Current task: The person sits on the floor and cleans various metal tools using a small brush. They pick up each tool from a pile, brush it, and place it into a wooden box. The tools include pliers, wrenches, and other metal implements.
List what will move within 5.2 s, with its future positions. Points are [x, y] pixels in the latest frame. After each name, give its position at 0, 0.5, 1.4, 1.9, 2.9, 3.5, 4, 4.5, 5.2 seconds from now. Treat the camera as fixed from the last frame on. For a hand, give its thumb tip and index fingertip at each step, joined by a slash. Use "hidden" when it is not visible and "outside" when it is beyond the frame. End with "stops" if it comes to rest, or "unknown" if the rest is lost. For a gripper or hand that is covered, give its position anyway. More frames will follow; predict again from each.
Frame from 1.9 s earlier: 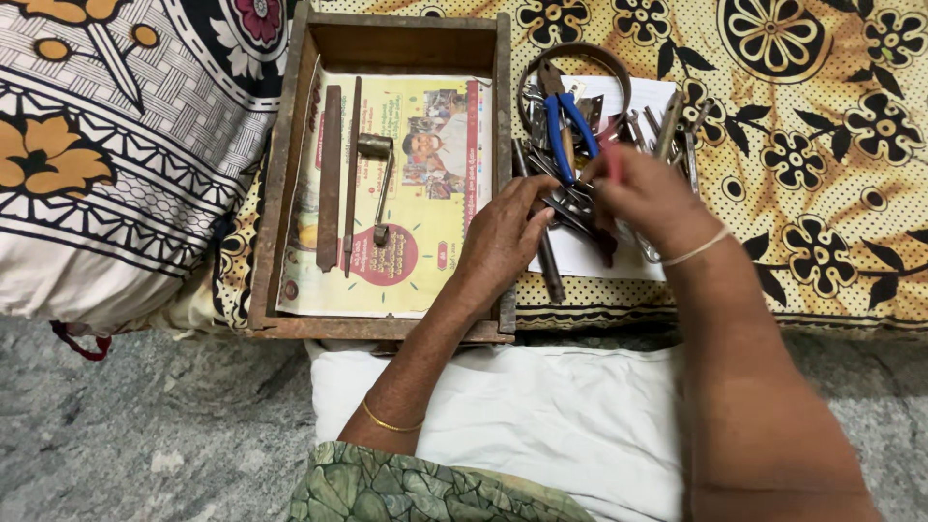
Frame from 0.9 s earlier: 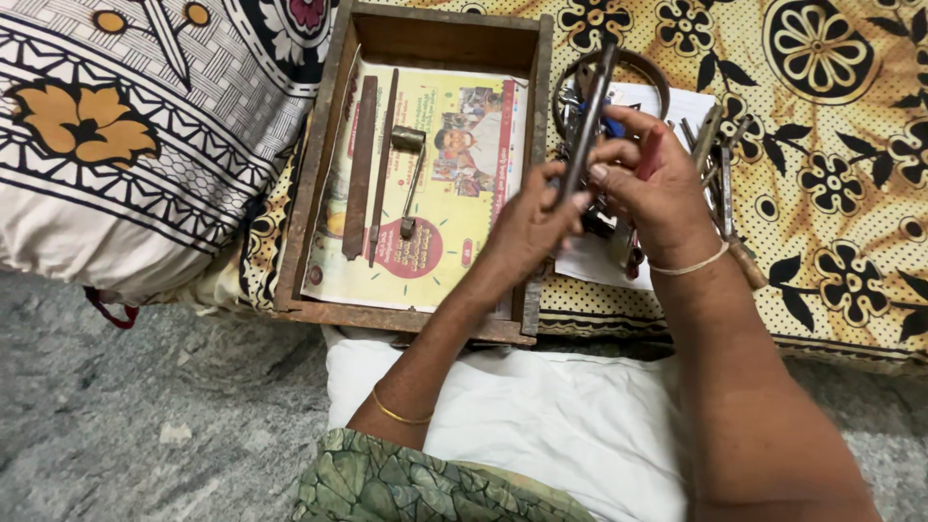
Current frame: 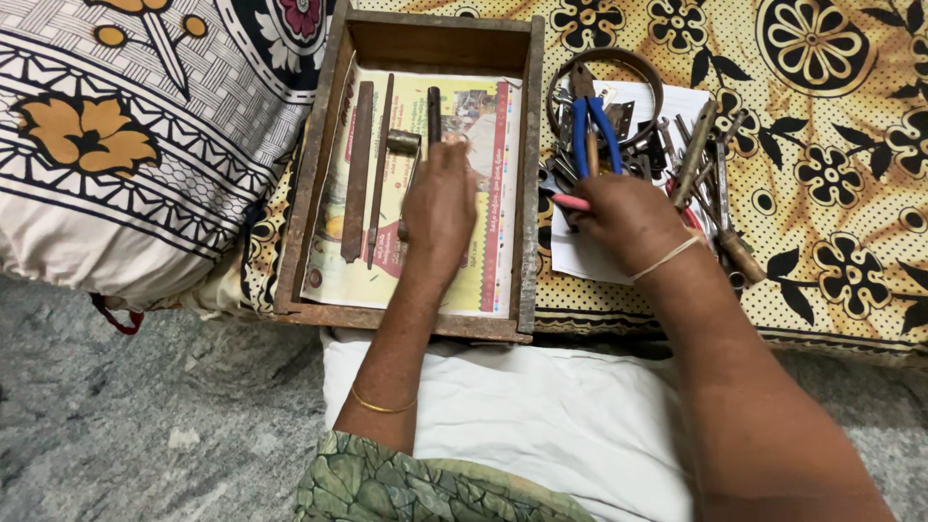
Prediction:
red-handled brush: [580, 204] [618, 173] [672, 224] [897, 223] [759, 165] [647, 168] [661, 173] [703, 137] [782, 156]
black ring spanner: [595, 210] [591, 200] [637, 232] [747, 277] [722, 222] [605, 193] [598, 217] [475, 183] [397, 178]
left hand: [474, 174]/[462, 146] [552, 195]/[564, 165] [621, 256]/[606, 183] [687, 302]/[684, 282] [678, 288]/[668, 232] [597, 231]/[579, 190] [589, 243]/[579, 203] [484, 199]/[471, 167] [396, 186]/[383, 150]
right hand: [579, 213]/[578, 202] [593, 205]/[591, 177] [627, 234]/[622, 208] [862, 214]/[822, 172] [791, 103]/[756, 121] [599, 145]/[589, 116] [679, 116]/[646, 100] [670, 102]/[661, 88] [745, 122]/[740, 112]

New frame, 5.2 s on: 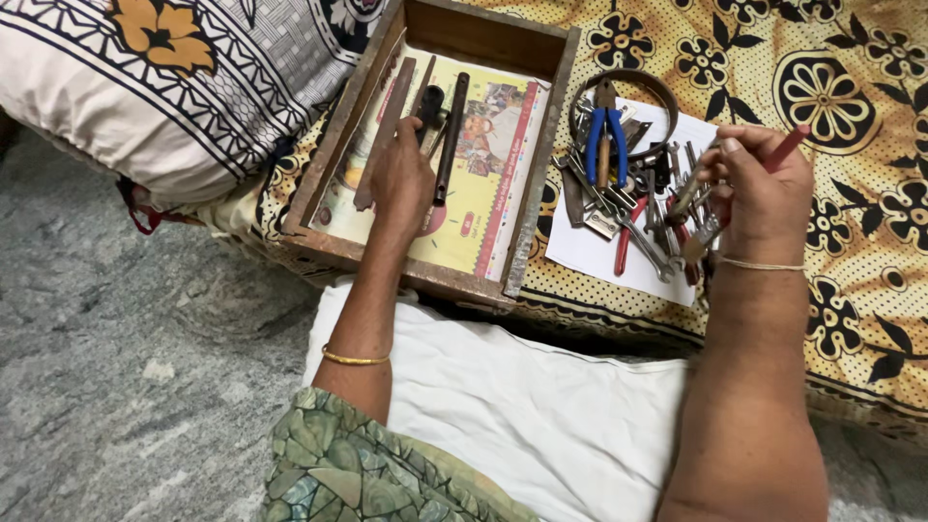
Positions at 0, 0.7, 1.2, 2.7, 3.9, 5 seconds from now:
red-handled brush: [754, 174] [769, 181] [713, 173] [639, 187] [825, 201] [726, 171]
black ring spanner: [418, 142] [418, 163] stops
brass-colored tubular wrench: [693, 186] [693, 186] [683, 185] [639, 153] [415, 106] [409, 125]
bunch of long ring spanners: [715, 225] [715, 225] [715, 225] [715, 225] [715, 225] [707, 165]
left hand: [414, 156]/[410, 121] [415, 185]/[409, 158] [582, 211]/[598, 188] [592, 194]/[602, 201] [439, 155]/[438, 98] [549, 206]/[584, 187]
right hand: [726, 139]/[724, 132] [741, 154]/[735, 147] [686, 182]/[698, 178] [612, 173]/[608, 156] [781, 194]/[780, 191] [691, 185]/[724, 177]

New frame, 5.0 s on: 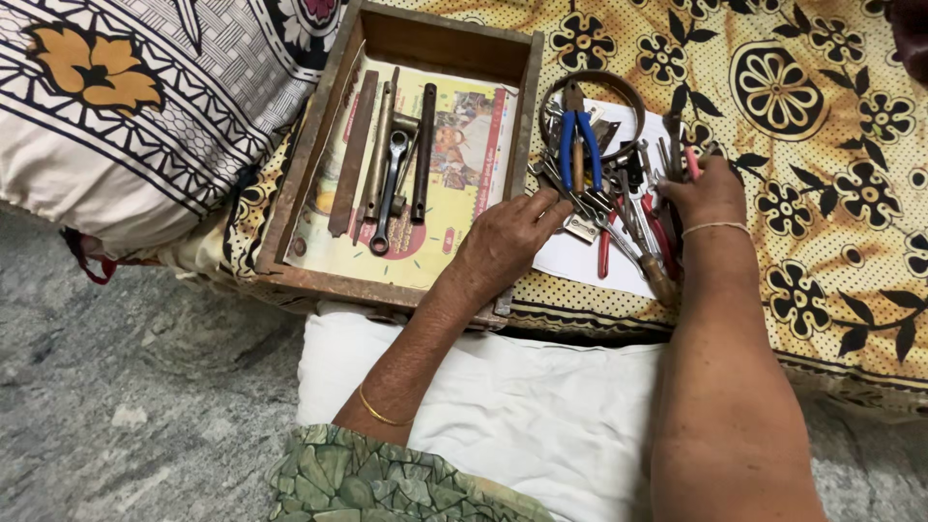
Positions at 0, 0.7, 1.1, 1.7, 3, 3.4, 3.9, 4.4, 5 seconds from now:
red-handled brush: [693, 168] [739, 175] [651, 170] [648, 180] [655, 190] [669, 191] [704, 192] [692, 191] [726, 169]
bunch of long ring spanners: [677, 167] [754, 127] [662, 132] [622, 173] [619, 184] [633, 184] [575, 155] [573, 167] [579, 174]
left hand: [529, 221]/[564, 201] [537, 223]/[564, 204] [533, 212]/[558, 187] [529, 212]/[545, 173] [568, 241]/[559, 187] [573, 239]/[576, 221] [548, 204]/[561, 211] [548, 207]/[559, 216] [553, 211]/[563, 219]
right hand: [662, 185]/[691, 174] [748, 129]/[751, 107] [625, 145]/[631, 139] [616, 161]/[618, 150] [607, 190]/[602, 182] [632, 187]/[622, 170] [676, 212]/[689, 202] [682, 202]/[693, 203] [704, 173]/[699, 183]

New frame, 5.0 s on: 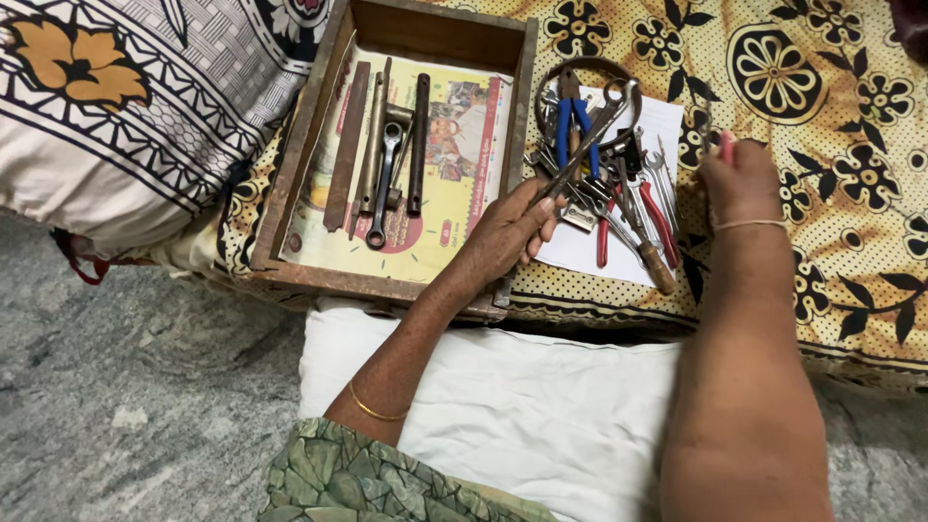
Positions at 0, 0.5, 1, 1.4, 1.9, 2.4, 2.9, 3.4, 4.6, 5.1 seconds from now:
red-handled brush: [725, 152] [712, 157] [766, 161] [635, 167] [710, 164] [698, 188] [702, 187] [569, 152] [625, 120] [788, 179]
bunch of long ring spanners: [577, 160] [574, 164] [576, 167] [557, 179] [551, 181] [572, 181] [591, 203] [543, 199] [560, 191] [596, 168]
thin dark metal file: [686, 153] [697, 146] [758, 95] [598, 143] [598, 150] [612, 176] [615, 177] hidden hidden hidden
small thin metal pin: hidden hidden hidden [674, 167] [674, 167] [674, 167] [687, 179] [523, 165] [455, 188] [455, 188]
left hand: [551, 198]/[561, 207] [551, 199]/[562, 206] [558, 203]/[561, 212] [556, 198]/[573, 202] [559, 205]/[558, 211] [568, 217]/[564, 216] [550, 247]/[554, 222] [551, 249]/[553, 238] [574, 239]/[577, 242] [580, 207]/[577, 193]
right hand: [703, 157]/[698, 167] [685, 164]/[687, 165] [729, 129]/[737, 133] [591, 167]/[596, 156] [683, 176]/[691, 179] [676, 202]/[690, 203] [688, 200]/[701, 207] [535, 165]/[536, 156] [598, 92]/[597, 85] [850, 108]/[820, 119]

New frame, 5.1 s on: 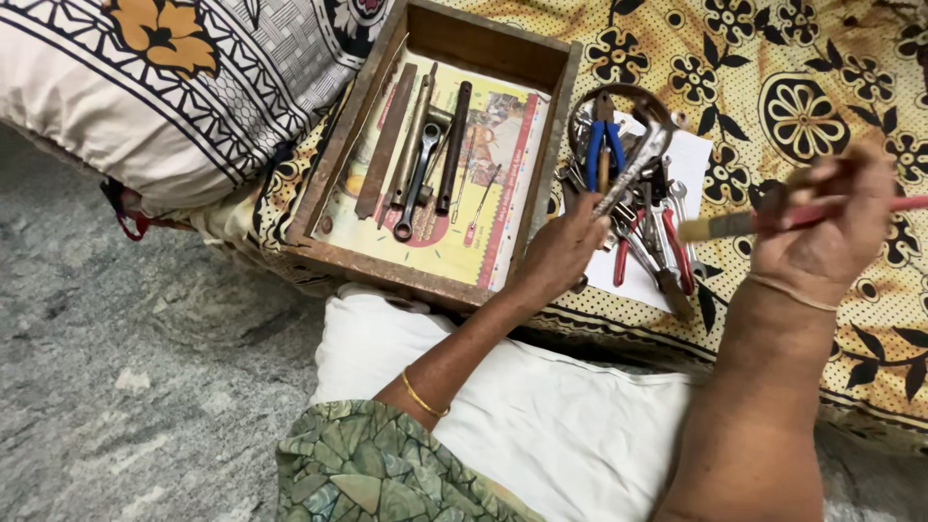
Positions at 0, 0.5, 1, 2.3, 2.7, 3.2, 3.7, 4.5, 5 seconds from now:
red-handled brush: [805, 216] [666, 208] [707, 194] [677, 219] [671, 214] [703, 198] [761, 171] [748, 188] [851, 212]
bunch of long ring spanners: [621, 188] [650, 174] [687, 170] [641, 196] [601, 173] [581, 165] [613, 179] [630, 189] [627, 196]
thin dark metal file: hidden hidden hidden [675, 171] [633, 148] [609, 148] [631, 183] [654, 192] [670, 198]
small thin metal pin: [486, 193] [486, 193] [470, 196] [463, 188] stops
left hand: [602, 224]/[600, 211] [610, 236]/[609, 205] [507, 234]/[497, 191] [611, 244]/[613, 245] [596, 226]/[604, 219] [590, 212]/[592, 210] [597, 236]/[599, 226] [603, 245]/[606, 229] [608, 232]/[612, 244]
right hand: [868, 154]/[839, 162] [646, 171]/[642, 169] [687, 155]/[688, 157] [677, 172]/[659, 185] [688, 184]/[675, 200] [672, 188]/[665, 192] [717, 160]/[729, 152] [714, 175]/[706, 179] outside/[882, 194]

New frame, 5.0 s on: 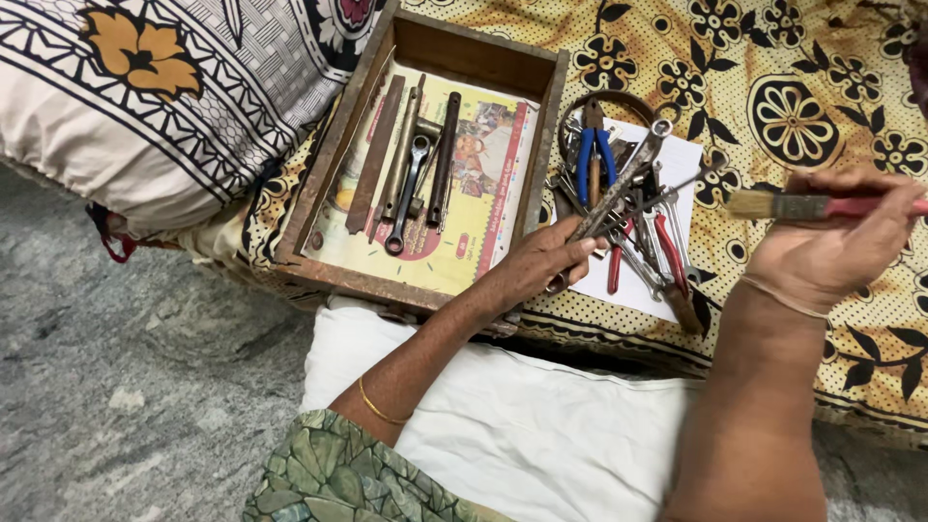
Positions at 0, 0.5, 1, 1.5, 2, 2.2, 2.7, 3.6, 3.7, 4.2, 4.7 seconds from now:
red-handled brush: [834, 207] [687, 180] [687, 180] [719, 175] [655, 184] [628, 177] [620, 153] [605, 145] [605, 142] [610, 149] [646, 143]
bunch of long ring spanners: [609, 200] [580, 174] [367, 141] [367, 148] [375, 156] stops
thin dark metal file: [652, 200] [538, 159] [447, 127] [372, 100] [373, 110] stops
small wooden-handled tool: [594, 177] [594, 177] [594, 177] [594, 177] [594, 177] [594, 177] [594, 177] [595, 155] [591, 145] [541, 143] [411, 125]
left hand: [592, 237]/[598, 249] [566, 212]/[578, 213] [373, 163]/[358, 137] [370, 176]/[366, 154] [552, 253]/[571, 237] [564, 254]/[582, 237] [556, 204]/[568, 197] [563, 197]/[573, 191] [561, 197]/[571, 188] [528, 177]/[530, 165] [435, 166]/[422, 142]
right hand: [916, 186]/[863, 188] [666, 169]/[641, 158] [656, 169]/[644, 165] [687, 157]/[679, 156] [632, 199]/[633, 192] [615, 196]/[627, 188] [602, 170]/[620, 148] [586, 168]/[605, 164] [585, 160]/[603, 152] [571, 161]/[570, 139] [623, 158]/[630, 153]

